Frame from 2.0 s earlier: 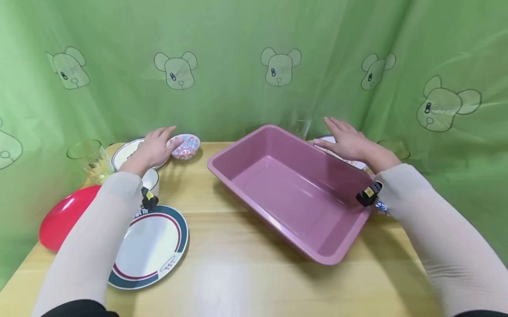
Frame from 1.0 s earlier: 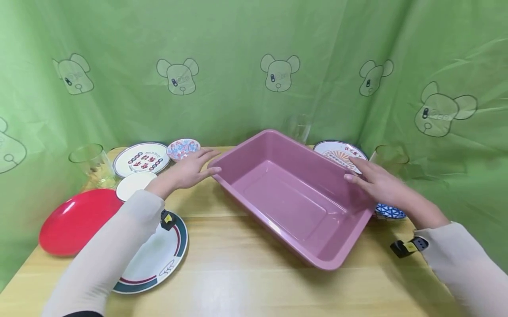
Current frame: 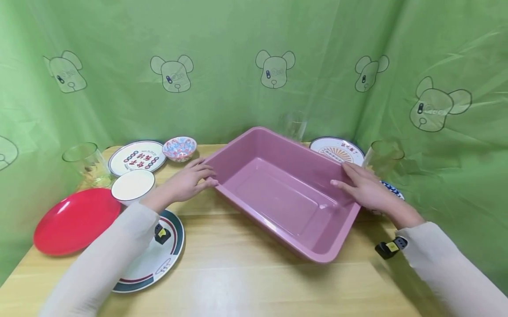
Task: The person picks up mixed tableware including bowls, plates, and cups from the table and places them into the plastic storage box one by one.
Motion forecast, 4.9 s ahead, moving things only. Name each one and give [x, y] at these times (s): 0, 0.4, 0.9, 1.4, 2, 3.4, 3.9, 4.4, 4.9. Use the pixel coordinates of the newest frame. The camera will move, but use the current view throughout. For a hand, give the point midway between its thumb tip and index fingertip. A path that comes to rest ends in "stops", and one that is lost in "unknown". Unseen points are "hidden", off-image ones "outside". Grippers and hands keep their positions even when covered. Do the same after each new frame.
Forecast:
pink plastic storage box: [281, 195] [273, 193] [272, 194] [269, 191] [260, 185] [247, 179] [244, 179] [241, 179] [240, 179]
left hand: [230, 179] [221, 181] [223, 157] [220, 156] [206, 162] [189, 175] [186, 179] stops
right hand: [349, 170] [346, 165] [352, 176] [352, 174] [340, 162] [316, 151] [311, 148] [307, 146] [307, 145]

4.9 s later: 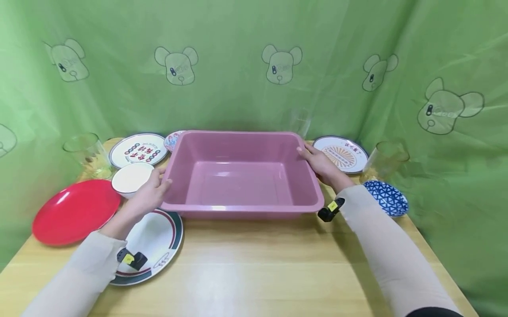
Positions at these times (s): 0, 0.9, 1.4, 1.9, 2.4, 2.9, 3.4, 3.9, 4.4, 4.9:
white plate with teal and red rim: [143, 243] [143, 243] [143, 243] [138, 242] [142, 249] [138, 248] [126, 242] [112, 224] [107, 188] [110, 155]
left hand: [183, 174] [150, 191] [151, 206] [152, 211] [148, 222] [139, 220] [122, 216] [102, 199] [87, 175] [88, 151]
right hand: [311, 144] [312, 147] [312, 148] [312, 148] [312, 148] [311, 149] [312, 154] [314, 155] [318, 150] [315, 135]

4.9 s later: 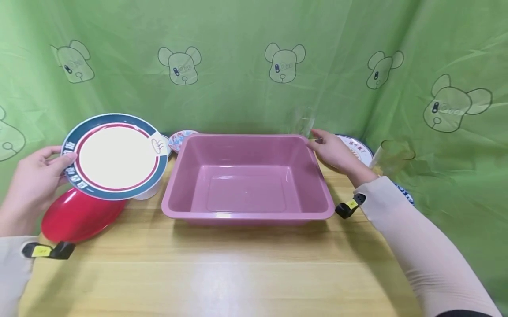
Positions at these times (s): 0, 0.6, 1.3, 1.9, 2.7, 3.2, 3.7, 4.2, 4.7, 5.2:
white plate with teal and red rim: [115, 156] [150, 138] [190, 127] [221, 130] [233, 142] [232, 153] [229, 163] [229, 175] [227, 182] [226, 185]
left hand: [94, 152] [128, 133] [172, 122] [204, 122] [219, 130] [220, 138] [219, 148] [220, 155] [218, 159] [218, 162]
right hand: [319, 134] [302, 119] [282, 114] [272, 113] [271, 128] [269, 138] [266, 151] [267, 166] [266, 175] [266, 179]

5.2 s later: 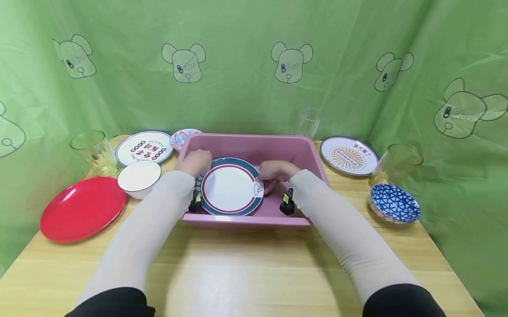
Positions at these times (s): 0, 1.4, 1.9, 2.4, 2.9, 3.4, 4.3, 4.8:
right hand: [270, 181] [268, 183] [270, 177] [274, 163] [292, 149] [318, 141] [329, 159] [328, 159]

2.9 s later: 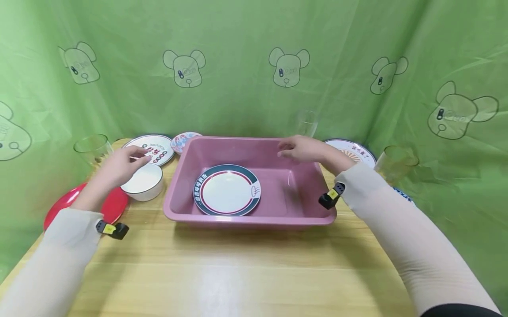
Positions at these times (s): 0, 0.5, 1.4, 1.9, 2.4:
red plate: [70, 201] [70, 201] [96, 206] stops
left hand: [164, 155] [122, 167] [84, 190] [80, 195] [76, 199]
right hand: [290, 151] [315, 143] [326, 160] stops

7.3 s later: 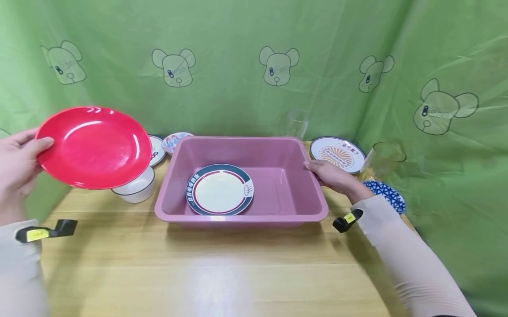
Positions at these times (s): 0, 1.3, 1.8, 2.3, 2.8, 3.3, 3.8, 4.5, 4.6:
red plate: hidden [163, 132] [188, 129] [203, 132] [214, 139] [218, 143] [219, 150] [218, 157] [218, 159]
right hand: [315, 168] [295, 130] [276, 124] [261, 124] [256, 129] [259, 135] [258, 141] [256, 147] [256, 149]

